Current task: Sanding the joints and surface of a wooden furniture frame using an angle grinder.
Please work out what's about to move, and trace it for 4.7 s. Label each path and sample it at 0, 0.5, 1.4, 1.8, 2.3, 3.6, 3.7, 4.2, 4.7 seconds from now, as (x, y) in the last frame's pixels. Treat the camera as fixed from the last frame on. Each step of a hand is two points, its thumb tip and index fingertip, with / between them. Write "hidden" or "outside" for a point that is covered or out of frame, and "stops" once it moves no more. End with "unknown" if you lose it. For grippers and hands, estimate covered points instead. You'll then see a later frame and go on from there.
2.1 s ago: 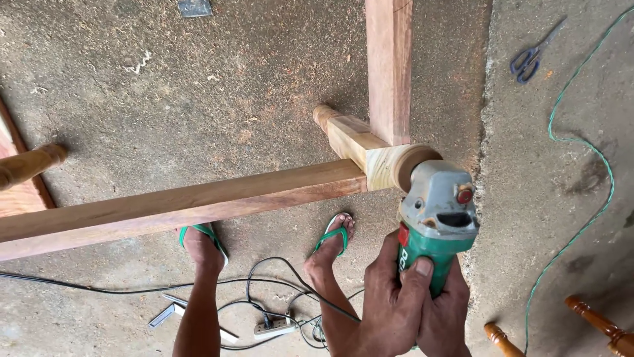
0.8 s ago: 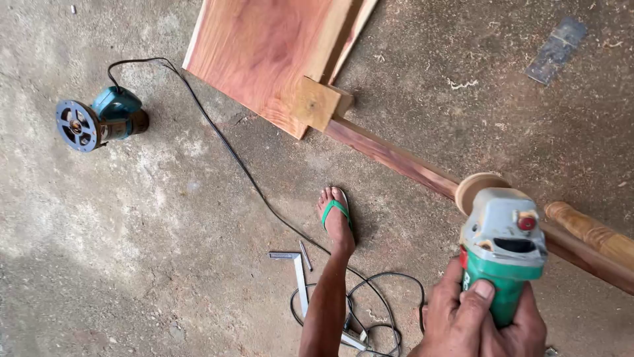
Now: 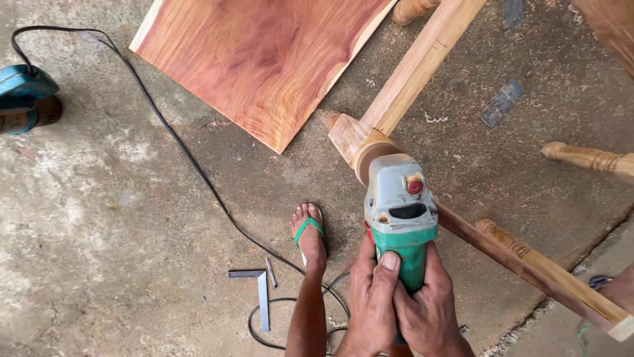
green and gray angle grinder: (400, 223) (423, 235) (435, 219) (460, 227) (443, 205) (464, 226) (472, 229) (514, 242) (478, 248)
left hand: (319, 205)/(311, 199) (319, 199)/(312, 195) (327, 199)/(322, 192) (330, 200)/(327, 192) (330, 198)/(325, 193) (330, 203)/(325, 201) (329, 204)/(324, 202) (325, 204)/(319, 200) (326, 200)/(319, 196)
right hand: (388, 269)/(405, 230) (405, 270)/(425, 233) (414, 257)/(435, 221) (434, 261)/(453, 228) (419, 244)/(433, 212) (451, 267)/(463, 231) (458, 272)/(469, 236) (489, 282)/(503, 246) (468, 292)/(481, 260)

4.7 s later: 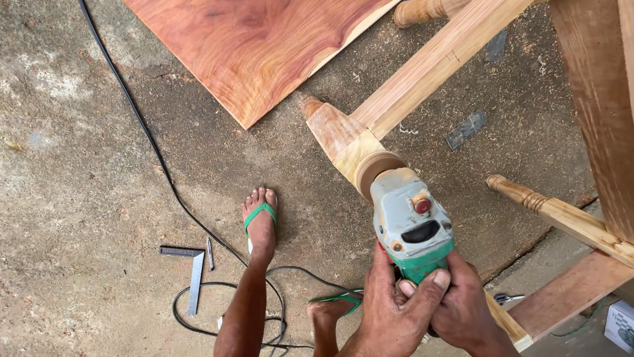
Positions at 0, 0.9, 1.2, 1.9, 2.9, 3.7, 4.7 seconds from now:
green and gray angle grinder: (414, 238) (418, 246) (438, 245) (426, 243) (398, 218) (402, 243) (525, 269)
left hand: (270, 195)/(263, 191) (443, 282)/(415, 234) (459, 286)/(430, 241) (449, 278)/(418, 231) (424, 254)/(392, 210) (432, 275)/(401, 228) (563, 342)/(522, 277)
right hand: (406, 283)/(417, 251) (411, 290)/(422, 255) (423, 290)/(435, 254) (419, 288)/(430, 254) (399, 268)/(407, 229) (404, 288)/(415, 245) (484, 327)/(503, 278)

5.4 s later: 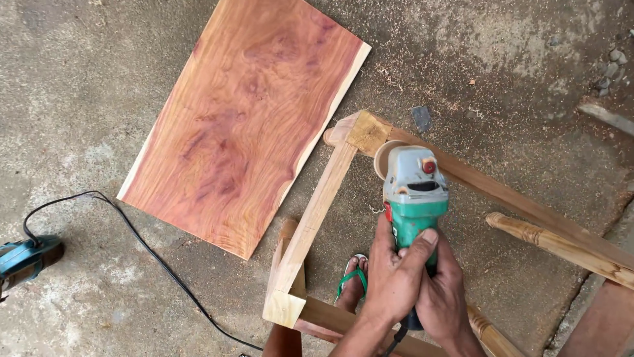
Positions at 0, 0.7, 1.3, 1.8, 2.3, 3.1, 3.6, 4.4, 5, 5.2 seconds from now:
green and gray angle grinder: (414, 198) (398, 201) (319, 178) (338, 181) (389, 215) (526, 326) (558, 355) (559, 348) (551, 346) (553, 347)
left hand: (430, 237)/(413, 209) (412, 229)/(394, 200) (336, 207)/(321, 177) (349, 209)/(339, 182) (403, 249)/(385, 216) outside/(521, 326) outside outside/(559, 355) stops
right hand: (412, 254)/(411, 233) (392, 248)/(399, 218) (324, 220)/(333, 188) (334, 227)/(352, 195) (384, 260)/(393, 229) outside/(508, 334) outside outside outside/(526, 354) outside/(525, 355)

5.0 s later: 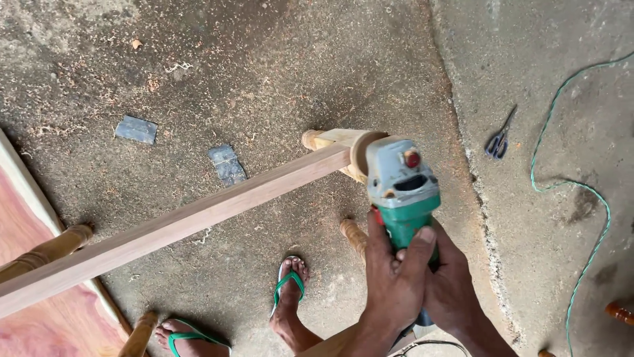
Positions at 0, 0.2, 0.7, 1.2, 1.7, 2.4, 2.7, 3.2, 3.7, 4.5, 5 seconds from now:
green and gray angle grinder: (404, 195) (407, 195) (410, 193) (443, 214) (390, 212) (299, 233) (323, 225) (347, 226) (333, 235) (313, 237) (335, 226)
left hand: (427, 232)/(404, 204) (429, 233)/(403, 202) (432, 233)/(408, 208) (436, 254)/(408, 219) (405, 263)/(373, 239) (319, 281)/(298, 242) (338, 282)/(319, 242) (353, 295)/(332, 253) (341, 300)/(319, 253) (324, 303)/(304, 257) (336, 301)/(322, 264)
right hand: (406, 252)/(407, 219) (407, 252)/(407, 221) (411, 248)/(409, 229) (431, 265)/(435, 237) (402, 267)/(401, 249) (328, 285)/(322, 250) (349, 280)/(346, 249) (368, 281)/(366, 256) (355, 287)/(354, 255) (337, 289)/(335, 265) (358, 278)/(358, 271)

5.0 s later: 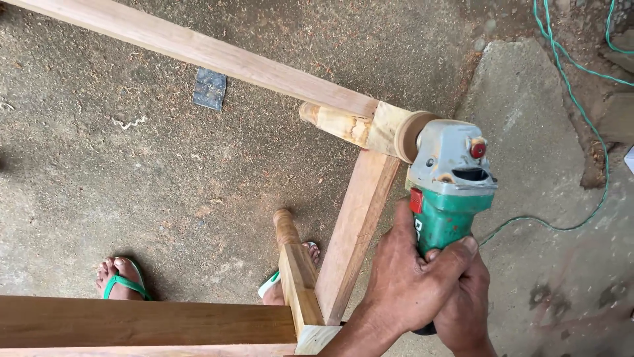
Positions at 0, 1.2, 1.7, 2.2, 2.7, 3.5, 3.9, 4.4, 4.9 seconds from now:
green and gray angle grinder: (449, 190) (428, 169) (432, 163) (450, 166) (421, 176) (409, 185) (426, 187) (443, 191) (406, 191)
left hand: (466, 247)/(430, 220) (452, 226)/(417, 188) (453, 221)/(419, 187) (466, 224)/(426, 207) (444, 232)/(410, 198) (433, 236)/(401, 196) (442, 241)/(409, 213) (457, 242)/(419, 216) (422, 241)/(390, 207)
right hand: (434, 256)/(432, 251) (424, 238)/(418, 227) (425, 234)/(417, 225) (435, 236)/(430, 228) (415, 245)/(411, 238) (404, 251)/(402, 239) (414, 251)/(411, 235) (429, 255)/(427, 249) (400, 255)/(395, 242)

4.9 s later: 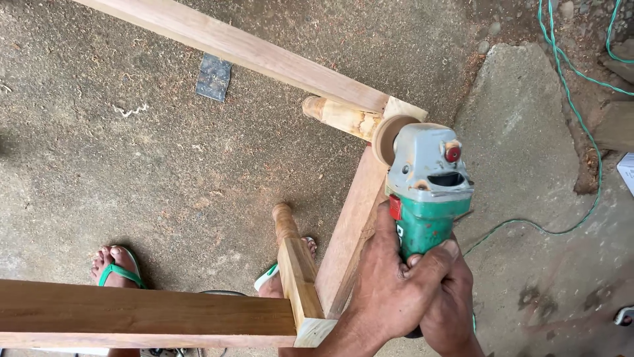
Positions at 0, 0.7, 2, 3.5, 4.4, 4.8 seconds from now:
green and gray angle grinder: (429, 194) (454, 197) (467, 201) (463, 201) (449, 206) (457, 206)
left hand: (448, 249)/(413, 210) (471, 252)/(433, 224) (483, 259)/(442, 225) (483, 256)/(446, 222) (469, 260)/(437, 218) (477, 262)/(444, 228)
right hand: (418, 259)/(413, 246) (437, 259)/(434, 246) (446, 264)/(443, 257) (443, 264)/(441, 259) (432, 263)/(428, 241) (440, 265)/(435, 249)

